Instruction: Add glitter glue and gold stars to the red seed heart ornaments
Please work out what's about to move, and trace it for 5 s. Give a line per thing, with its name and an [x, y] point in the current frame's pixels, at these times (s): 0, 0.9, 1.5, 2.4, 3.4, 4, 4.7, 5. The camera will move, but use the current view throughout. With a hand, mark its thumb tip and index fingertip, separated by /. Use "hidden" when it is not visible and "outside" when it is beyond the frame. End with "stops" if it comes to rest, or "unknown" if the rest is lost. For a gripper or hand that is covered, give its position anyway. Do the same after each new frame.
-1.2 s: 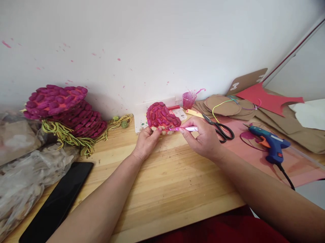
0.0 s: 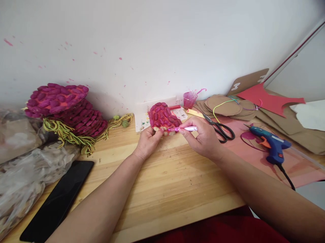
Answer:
magenta seed heart ornament: [162, 118] [165, 118] [166, 119] [168, 118] stops
left hand: [166, 127]/[161, 135] [167, 131]/[165, 135] [168, 132]/[164, 138] [169, 133]/[165, 138] stops
right hand: [181, 129]/[181, 130] [179, 130]/[181, 132] [180, 131]/[183, 132] [182, 126]/[186, 128] [184, 123]/[188, 125] stops

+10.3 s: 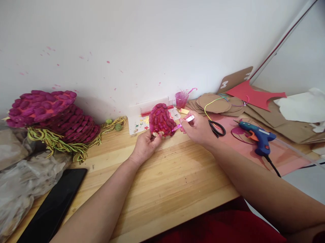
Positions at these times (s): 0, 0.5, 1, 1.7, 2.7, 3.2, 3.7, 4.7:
magenta seed heart ornament: [161, 120] [157, 120] [156, 119] [156, 118] [155, 121] stops
left hand: [162, 134]/[160, 138] [158, 129]/[156, 140] [157, 128]/[155, 139] [156, 128]/[155, 139] [155, 127]/[153, 137] stops

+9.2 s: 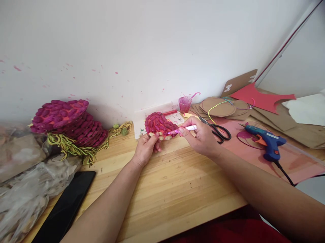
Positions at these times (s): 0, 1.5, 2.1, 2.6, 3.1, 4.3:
pink and white brush pen: [182, 130] [183, 131] [190, 121] [198, 104] [189, 97] [193, 106]
right hand: [180, 128]/[183, 130] [181, 128]/[184, 130] [188, 117]/[193, 120] [196, 102]/[198, 105] [186, 96]/[187, 97] [193, 96]/[194, 103]

